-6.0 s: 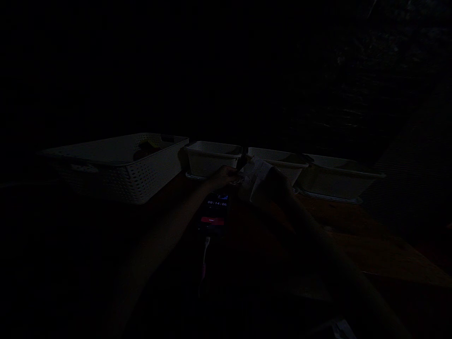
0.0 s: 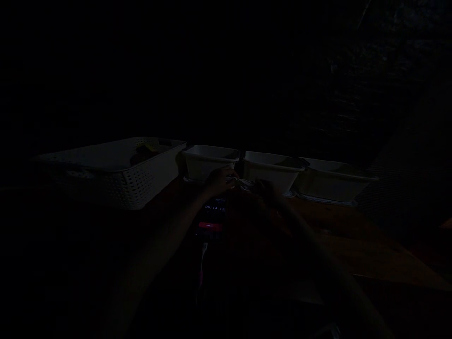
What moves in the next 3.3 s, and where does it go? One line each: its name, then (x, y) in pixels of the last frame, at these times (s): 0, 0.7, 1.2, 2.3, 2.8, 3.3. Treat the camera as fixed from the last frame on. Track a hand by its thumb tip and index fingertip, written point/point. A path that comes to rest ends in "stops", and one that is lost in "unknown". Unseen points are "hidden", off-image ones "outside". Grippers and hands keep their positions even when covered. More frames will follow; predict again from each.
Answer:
white plastic packet: (244, 184) (244, 183) (250, 168) hidden hidden hidden
left hand: (236, 180)/(238, 179) (234, 181)/(234, 178) (233, 170)/(233, 163) (225, 172)/(233, 163) stops

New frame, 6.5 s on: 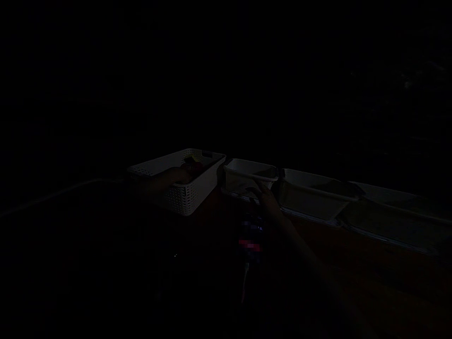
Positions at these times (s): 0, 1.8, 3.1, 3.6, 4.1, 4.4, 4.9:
yellow sponge: hidden (291, 194) (290, 199) (284, 197) (287, 204) (288, 202) (282, 206)
right hand: (253, 199)/(248, 189) (303, 198)/(302, 191) (298, 200)/(297, 201) (293, 207)/(291, 196) (295, 211)/(291, 199) (292, 214)/(291, 195) (286, 222)/(285, 201)

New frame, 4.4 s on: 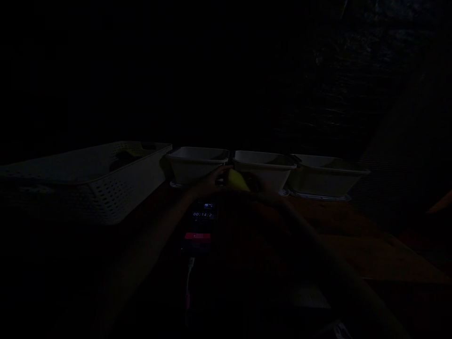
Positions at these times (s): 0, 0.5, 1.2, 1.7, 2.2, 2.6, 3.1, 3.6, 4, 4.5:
left hand: (231, 191)/(234, 169) (228, 197)/(233, 178) (231, 196)/(240, 175) (233, 186)/(234, 174) (235, 188)/(238, 176) (235, 188)/(238, 174) (236, 189)/(239, 175) (237, 192)/(241, 177) (234, 182)/(238, 177) (235, 184)/(236, 180)
right hand: (241, 193)/(240, 174) (238, 203)/(236, 183) (238, 187)/(238, 184) (238, 193)/(238, 180) (241, 184)/(240, 178) (240, 193)/(242, 179) (243, 183)/(242, 177) (244, 187)/(247, 180) (244, 180)/(243, 181) (242, 184)/(245, 183)

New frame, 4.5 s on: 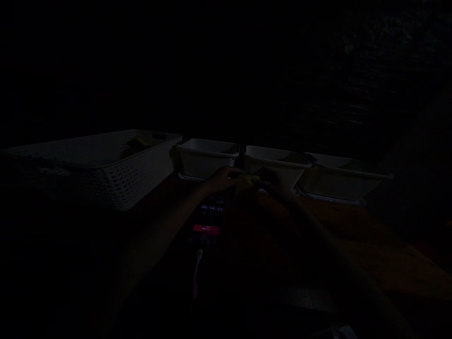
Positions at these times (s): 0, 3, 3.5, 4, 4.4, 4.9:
left hand: (245, 180)/(246, 175) (240, 180)/(247, 169) (246, 177)/(249, 169) (246, 185)/(249, 171) (243, 195)/(250, 171) (240, 201)/(249, 166)
right hand: (253, 180)/(255, 179) (255, 177)/(253, 175) (249, 191)/(249, 170) (247, 194)/(248, 171) (248, 188)/(248, 172) (250, 183)/(251, 170)

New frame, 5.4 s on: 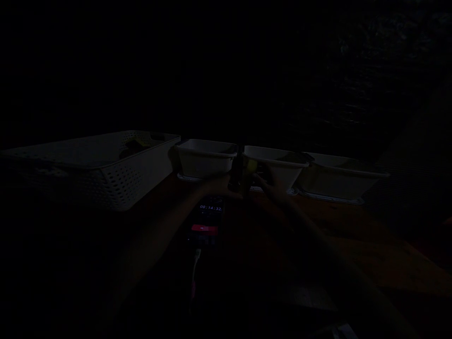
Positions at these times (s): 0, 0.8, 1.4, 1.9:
yellow sponge: (249, 173) (243, 176) (239, 173) (240, 173)
left hand: (239, 199)/(243, 181) (241, 187)/(246, 162) stops
right hand: (252, 178)/(255, 162) (245, 196)/(245, 172) (244, 193)/(244, 174) (245, 192)/(247, 175)

